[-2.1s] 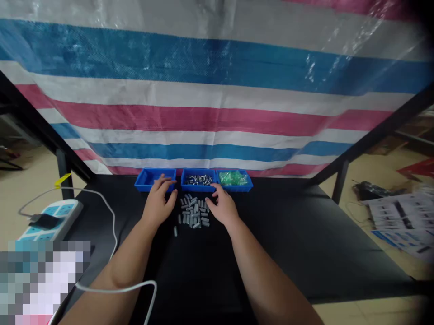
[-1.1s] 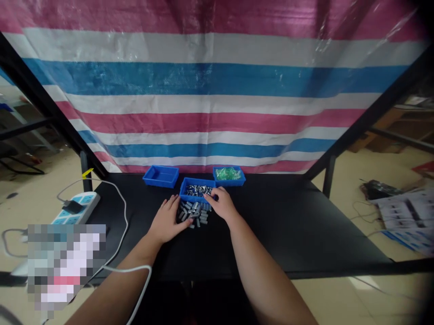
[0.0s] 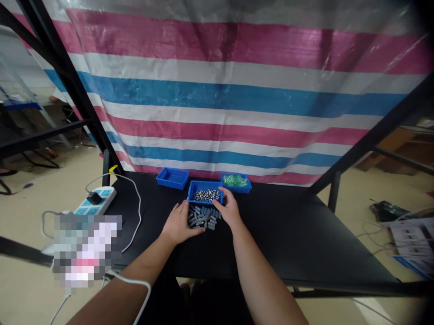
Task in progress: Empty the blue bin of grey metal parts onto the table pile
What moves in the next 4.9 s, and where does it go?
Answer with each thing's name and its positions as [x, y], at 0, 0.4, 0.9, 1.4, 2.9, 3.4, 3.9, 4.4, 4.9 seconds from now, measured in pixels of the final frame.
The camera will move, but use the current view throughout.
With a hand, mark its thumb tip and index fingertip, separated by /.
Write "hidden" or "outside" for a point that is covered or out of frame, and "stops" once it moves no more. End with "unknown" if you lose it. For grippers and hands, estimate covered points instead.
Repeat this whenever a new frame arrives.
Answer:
blue plastic bin: [205, 193] [207, 190] [208, 191] [212, 191] [211, 194] [215, 193] [214, 193] [204, 197] [201, 195]
bunch of small grey metal parts: [205, 195] [208, 193] [209, 194] [213, 193] [206, 202] [206, 206] [206, 209] [203, 213] [204, 214]
left hand: [203, 230]/[191, 198] [203, 230]/[194, 198] [203, 230]/[194, 199] [204, 230]/[194, 197] [203, 227]/[197, 202] stops
right hand: [214, 200]/[219, 187] [217, 195]/[222, 185] [223, 194]/[225, 187] [229, 193]/[228, 188] [226, 199]/[223, 193] [230, 198]/[228, 192] [229, 200]/[227, 194] [220, 205]/[217, 198] [217, 205]/[215, 199]

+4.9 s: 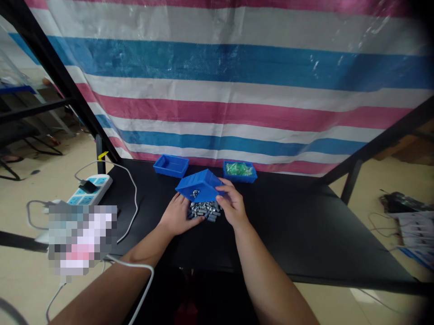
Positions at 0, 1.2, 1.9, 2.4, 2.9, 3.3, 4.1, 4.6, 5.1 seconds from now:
blue plastic bin: [200, 186] [214, 183] [209, 185] [222, 183] [226, 184] [218, 179] [201, 175] [201, 174] [205, 167]
left hand: [203, 218]/[196, 196] [203, 219]/[194, 190] [203, 219]/[196, 193] [203, 218]/[194, 191] [203, 219]/[195, 190] [203, 219]/[195, 189] [200, 215]/[196, 190] [191, 180]/[191, 176] [196, 172]/[195, 172]
right hand: [218, 197]/[216, 190] [231, 193]/[229, 187] [225, 199]/[223, 192] [238, 194]/[238, 188] [240, 192]/[241, 187] [233, 180]/[236, 186] [221, 185]/[222, 181] [245, 181]/[251, 174] [244, 179]/[246, 176]

